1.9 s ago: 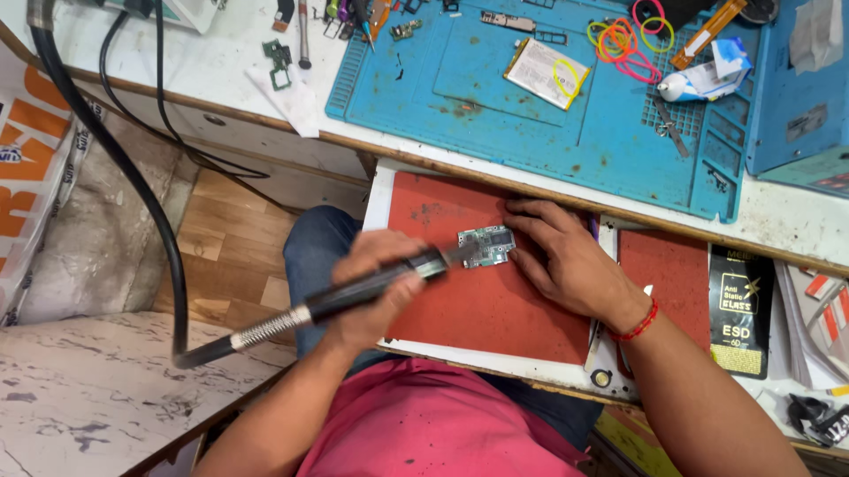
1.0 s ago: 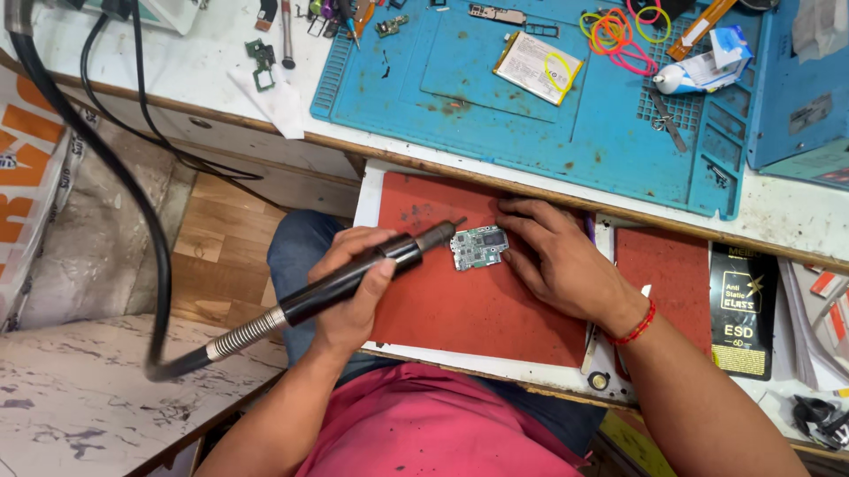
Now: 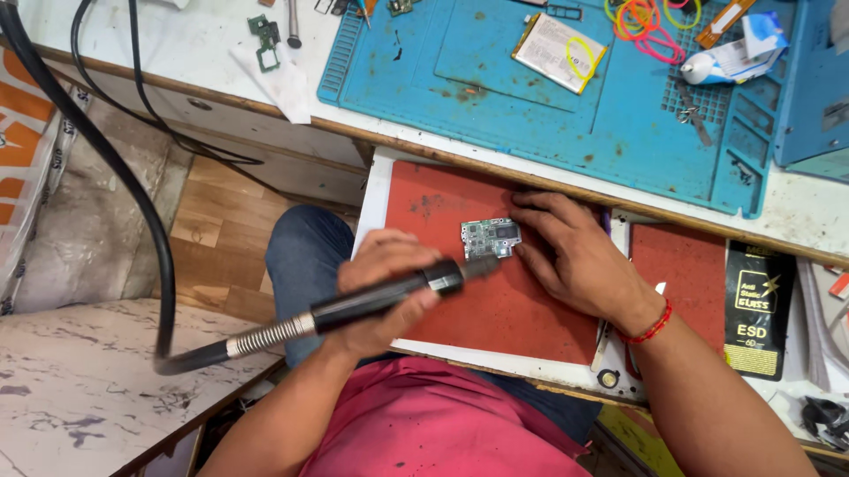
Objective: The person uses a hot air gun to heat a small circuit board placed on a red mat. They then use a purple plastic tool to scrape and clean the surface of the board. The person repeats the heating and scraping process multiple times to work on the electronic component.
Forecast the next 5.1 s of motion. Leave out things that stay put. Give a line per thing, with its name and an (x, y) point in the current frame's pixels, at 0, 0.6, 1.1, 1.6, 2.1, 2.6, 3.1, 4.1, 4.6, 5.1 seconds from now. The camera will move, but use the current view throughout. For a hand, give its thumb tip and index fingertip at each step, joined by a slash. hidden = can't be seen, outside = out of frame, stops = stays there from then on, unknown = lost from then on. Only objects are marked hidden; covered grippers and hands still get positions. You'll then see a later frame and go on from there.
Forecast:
black hot air gun with hose: (382, 297) (355, 272) (366, 273) (381, 293) (387, 300) (396, 312) (395, 312) (421, 319) outside hidden
left hand: (434, 296)/(429, 260) (399, 253)/(392, 231) (419, 264)/(409, 230) (436, 288)/(428, 257) (439, 292)/(429, 256) (451, 311)/(443, 273) (449, 308)/(438, 269) (367, 319)/(395, 292) (108, 23)/outside (123, 83)/(147, 67)
right hand: (518, 250)/(510, 208) (523, 253)/(508, 217) (519, 251)/(508, 210) (524, 252)/(512, 211) (525, 257)/(513, 215) (526, 260)/(516, 219) (526, 259)/(516, 218) (503, 309)/(490, 260) (678, 408)/(718, 403) outside

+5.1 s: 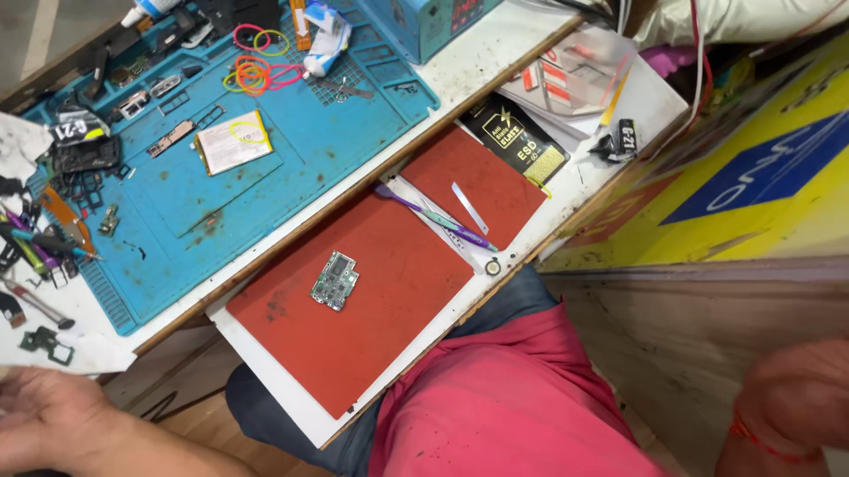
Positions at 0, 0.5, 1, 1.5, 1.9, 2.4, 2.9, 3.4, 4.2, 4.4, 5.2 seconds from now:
purple toothbrush: (435, 217) (435, 217) (435, 217) (435, 217) (435, 217) (435, 217) (435, 217) (435, 217) (379, 298) (380, 299) (372, 287)
left hand: outside outside/(39, 348) outside outside outside outside outside (309, 331)/(262, 304) (311, 328)/(268, 304) (312, 329)/(270, 304) (319, 335)/(275, 310)
right hand: (694, 364)/(720, 319) (630, 442)/(684, 318) outside/(274, 402) outside/(266, 462) outside/(274, 463) outside/(272, 460) outside (461, 259)/(476, 235) (394, 321)/(361, 292) (407, 310)/(354, 287) (404, 321)/(338, 307)

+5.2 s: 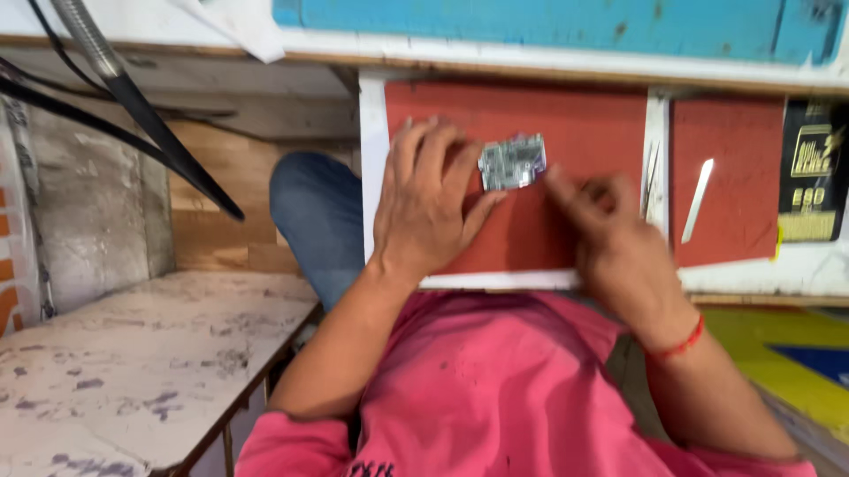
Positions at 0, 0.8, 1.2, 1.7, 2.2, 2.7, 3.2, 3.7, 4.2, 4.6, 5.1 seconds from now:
small green circuit board: (512, 162) (516, 151) (516, 153) (516, 151) (513, 159) (523, 153) (523, 158) (521, 147) (517, 149) (524, 156) (524, 144)
purple toothbrush: (541, 175) (528, 173) (510, 181) (544, 169) (550, 160) (520, 182) (531, 181) (520, 179) (536, 162) (532, 175) (514, 170)
left hand: (498, 191)/(476, 140) (501, 180)/(480, 130) (503, 183)/(480, 134) (502, 181)/(480, 136) (502, 186)/(482, 136) (505, 188)/(483, 126) (509, 187)/(487, 138) (505, 184)/(484, 133) (506, 182)/(484, 135) (508, 187)/(488, 135) (509, 181)/(487, 125)
right hand: (588, 230)/(539, 176) (589, 219)/(548, 165) (575, 220)/(530, 166) (588, 217)/(556, 165) (591, 227)/(553, 169) (577, 230)/(536, 177) (591, 225)/(554, 170) (590, 219)/(546, 166) (586, 210)/(549, 158) (579, 221)/(547, 170) (580, 212)/(537, 156)

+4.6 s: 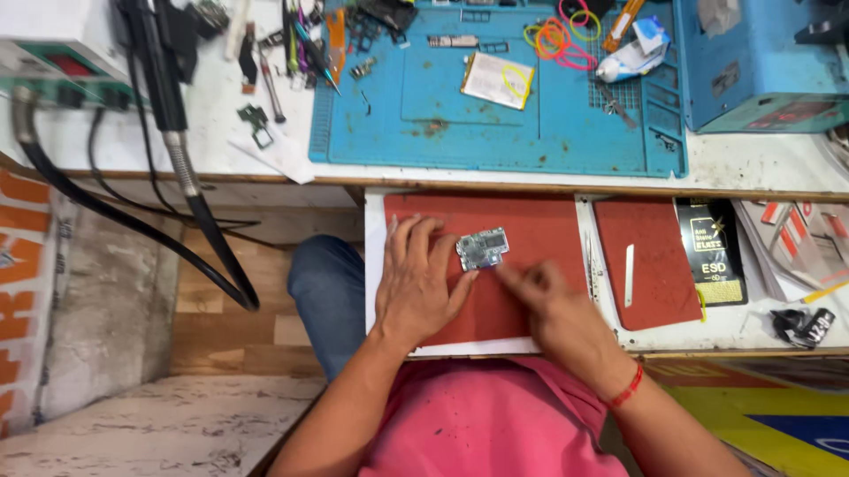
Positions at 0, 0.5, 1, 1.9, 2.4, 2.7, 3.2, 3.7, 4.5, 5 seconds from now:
purple toothbrush: (495, 265) (478, 259) (499, 244) (508, 250) (505, 251) (500, 246) (477, 256) (485, 274) (506, 243) (500, 256)
right hand: (533, 296)/(501, 258) (533, 289)/(493, 248) (540, 282)/(504, 242) (549, 284)/(515, 247) (547, 293)/(512, 250) (541, 307)/(502, 263) (527, 307)/(491, 264) (539, 304)/(502, 264) stops

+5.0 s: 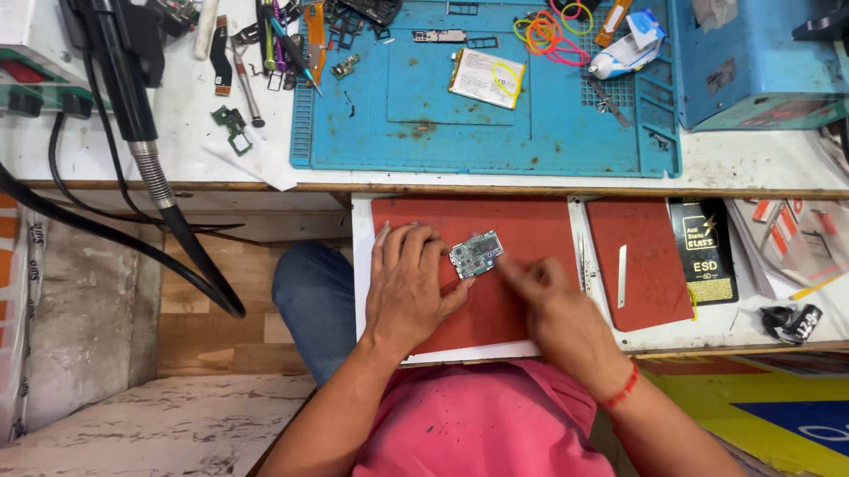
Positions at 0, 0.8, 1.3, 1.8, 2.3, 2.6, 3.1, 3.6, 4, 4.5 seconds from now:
purple toothbrush: (496, 257) (501, 259) (501, 243) (495, 241) (485, 267) (486, 274) (503, 253) (498, 240) (490, 264) (500, 254)

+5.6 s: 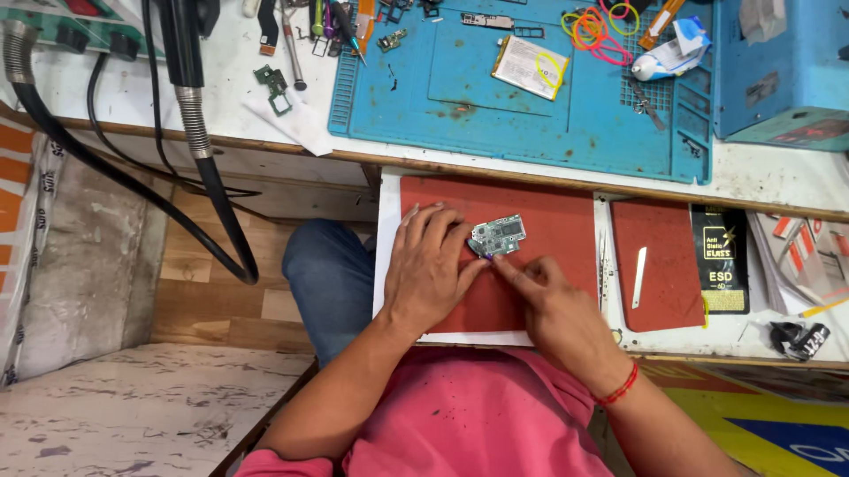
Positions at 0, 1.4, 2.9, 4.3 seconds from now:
purple toothbrush: (492, 258) (496, 260) (512, 221) (514, 230)

